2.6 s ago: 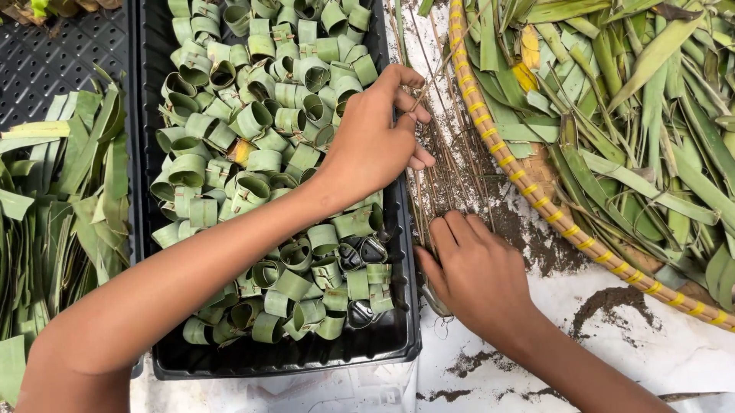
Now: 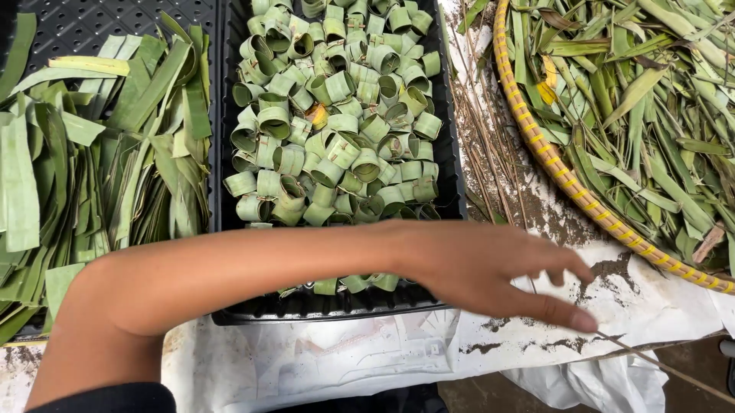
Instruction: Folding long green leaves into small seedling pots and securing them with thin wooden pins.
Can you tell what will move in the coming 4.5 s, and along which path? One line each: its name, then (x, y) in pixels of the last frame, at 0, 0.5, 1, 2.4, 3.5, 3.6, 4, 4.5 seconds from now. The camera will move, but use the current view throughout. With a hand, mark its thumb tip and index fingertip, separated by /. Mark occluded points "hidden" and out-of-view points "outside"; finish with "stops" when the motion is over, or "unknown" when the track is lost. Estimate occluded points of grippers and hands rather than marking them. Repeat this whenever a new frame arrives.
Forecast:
thin wooden stick: hidden hidden (659, 147) (415, 162) (313, 149) (318, 149) (286, 159) (304, 165)
green leaf strip: hidden hidden hidden hidden hidden hidden (123, 239) (126, 183)
left hand: (578, 316)/(583, 271) (541, 288)/(580, 207) (613, 216)/(619, 239) (110, 235)/(89, 211) (130, 250)/(112, 226) (129, 250)/(114, 225) (98, 252)/(98, 222) (113, 204)/(117, 212)

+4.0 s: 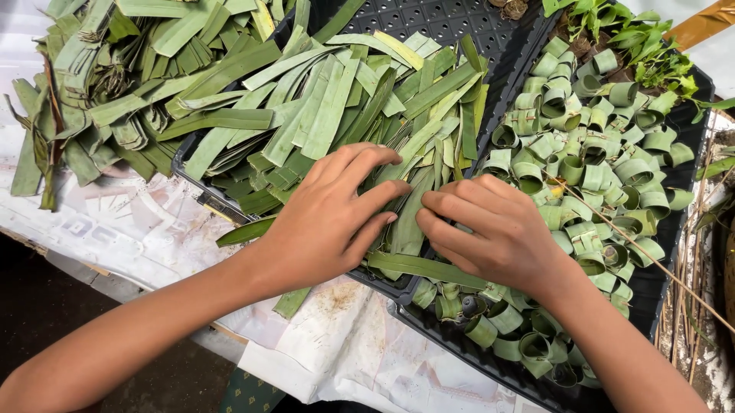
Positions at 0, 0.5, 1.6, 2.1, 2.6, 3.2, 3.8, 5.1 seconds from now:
thin wooden stick: (647, 255) (672, 273) outside outside outside outside outside outside
green leaf strip: (411, 215) (464, 183) (661, 245) (722, 235) (676, 214) (655, 208) (684, 209) (669, 119)
left hand: (389, 213)/(404, 192) (449, 195)/(443, 200) (659, 238)/(649, 261) (715, 242)/(722, 253) (642, 197)/(688, 191) (623, 191)/(683, 184) (664, 201)/(694, 178) (652, 136)/(657, 131)
right hand: (428, 217)/(429, 218) (498, 176)/(515, 163) (695, 257)/(699, 260) outside (683, 237)/(702, 226) (631, 241)/(670, 221) (691, 219)/(688, 222) (688, 224)/(677, 224)

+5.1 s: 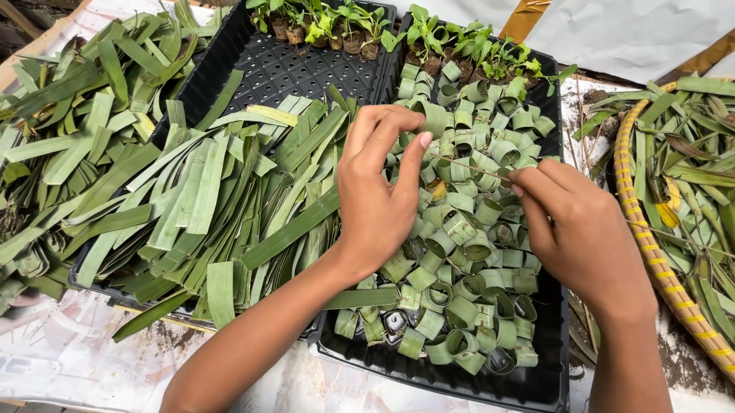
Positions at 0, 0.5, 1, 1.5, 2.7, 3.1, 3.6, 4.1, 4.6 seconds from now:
thin wooden stick: (597, 218) (628, 275) (630, 273) (633, 289) (649, 279) (648, 264) (645, 272) (640, 272) (625, 272)
green leaf strip: (430, 118) (474, 171) (479, 169) (475, 170) (487, 184) (483, 183) (484, 189) stops
left hand: (423, 135)/(428, 130) (462, 174)/(469, 171) (471, 179)/(472, 177) (469, 181)/(467, 178) (474, 184)/(482, 183) (470, 174)/(478, 183) (471, 180)/(485, 191) (471, 178)/(477, 189) (468, 178)/(472, 193)
right hand: (521, 190)/(516, 192) (504, 202)/(494, 194) (525, 197)/(516, 217) (504, 197)/(491, 188) (512, 202)/(505, 203) (511, 191)/(501, 194) (510, 197)/(500, 202) (506, 198)/(510, 205) (498, 200)/(500, 204)

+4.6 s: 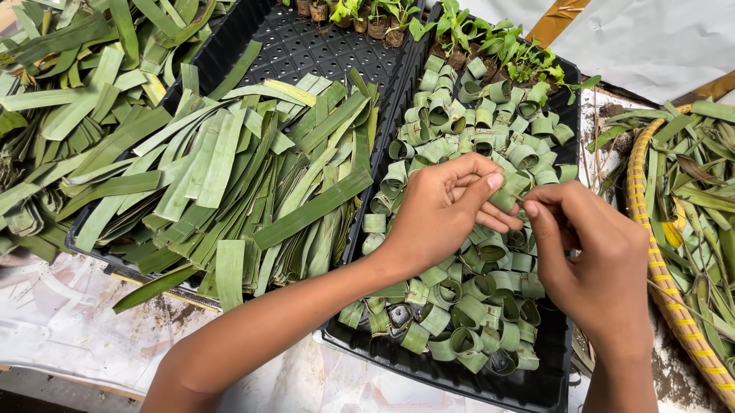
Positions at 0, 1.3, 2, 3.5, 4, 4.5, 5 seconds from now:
thin wooden stick: (657, 287) (665, 301) (642, 296) (722, 318) (723, 251) (670, 226) (568, 243)
green leaf strip: (510, 190) (522, 188) (513, 187) (526, 213) hidden hidden hidden
green leaf strip: (314, 210) (314, 210) (314, 210) (314, 210) (314, 210) (314, 210) (331, 215)
left hand: (503, 178)/(504, 193) (505, 190)/(518, 177) (514, 197)/(508, 203) (472, 225)/(502, 214) (490, 185)/(501, 189) (445, 180)/(451, 184) (300, 233)/(289, 218)
right hand: (530, 203)/(530, 207) (541, 197)/(540, 204) (526, 200)/(523, 214) (553, 229)/(551, 220) (528, 212)/(524, 200) (514, 214)/(502, 197) (395, 215)/(397, 194)

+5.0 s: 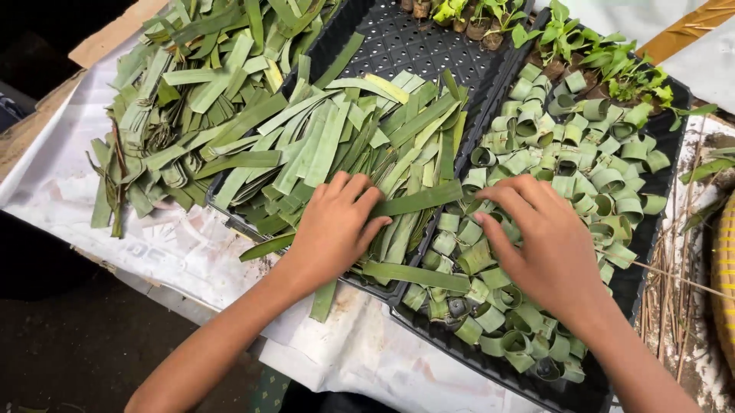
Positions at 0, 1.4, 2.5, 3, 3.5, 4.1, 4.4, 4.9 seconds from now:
thin wooden stick: (649, 268) outside outside outside outside outside outside outside
green leaf strip: (413, 201) (563, 262) (600, 218) (616, 233) (632, 255) (606, 244) (615, 229) (599, 228)
left hand: (385, 213)/(377, 198) (580, 262)/(571, 261) (593, 223)/(592, 230) (604, 243)/(611, 241) (605, 260)/(624, 260) (600, 243)/(626, 242) (598, 220)/(625, 216) (587, 210)/(621, 205)
right hand: (478, 212)/(482, 193) (602, 243)/(607, 237) (647, 250)/(661, 224) outside unknown

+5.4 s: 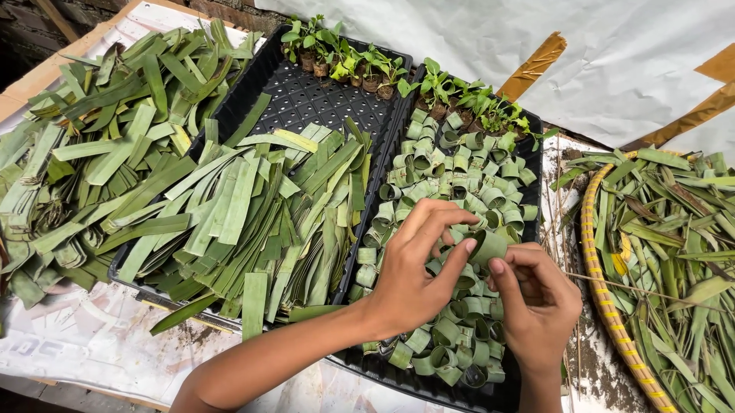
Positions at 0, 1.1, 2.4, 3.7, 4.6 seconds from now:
thin wooden stick: (614, 285) (599, 316) (587, 340) (595, 350) (593, 347)
green leaf strip: (489, 248) (466, 236) (472, 239) (479, 246) (474, 246)
left hand: (471, 244)/(480, 224) (464, 243)/(467, 241) (467, 234)/(475, 241) (474, 253)/(480, 247) (471, 256)/(471, 256)
right hand: (494, 261)/(494, 268) (499, 260)/(492, 253) (488, 258)/(490, 256) (487, 261)/(482, 263) (479, 261)/(474, 269)

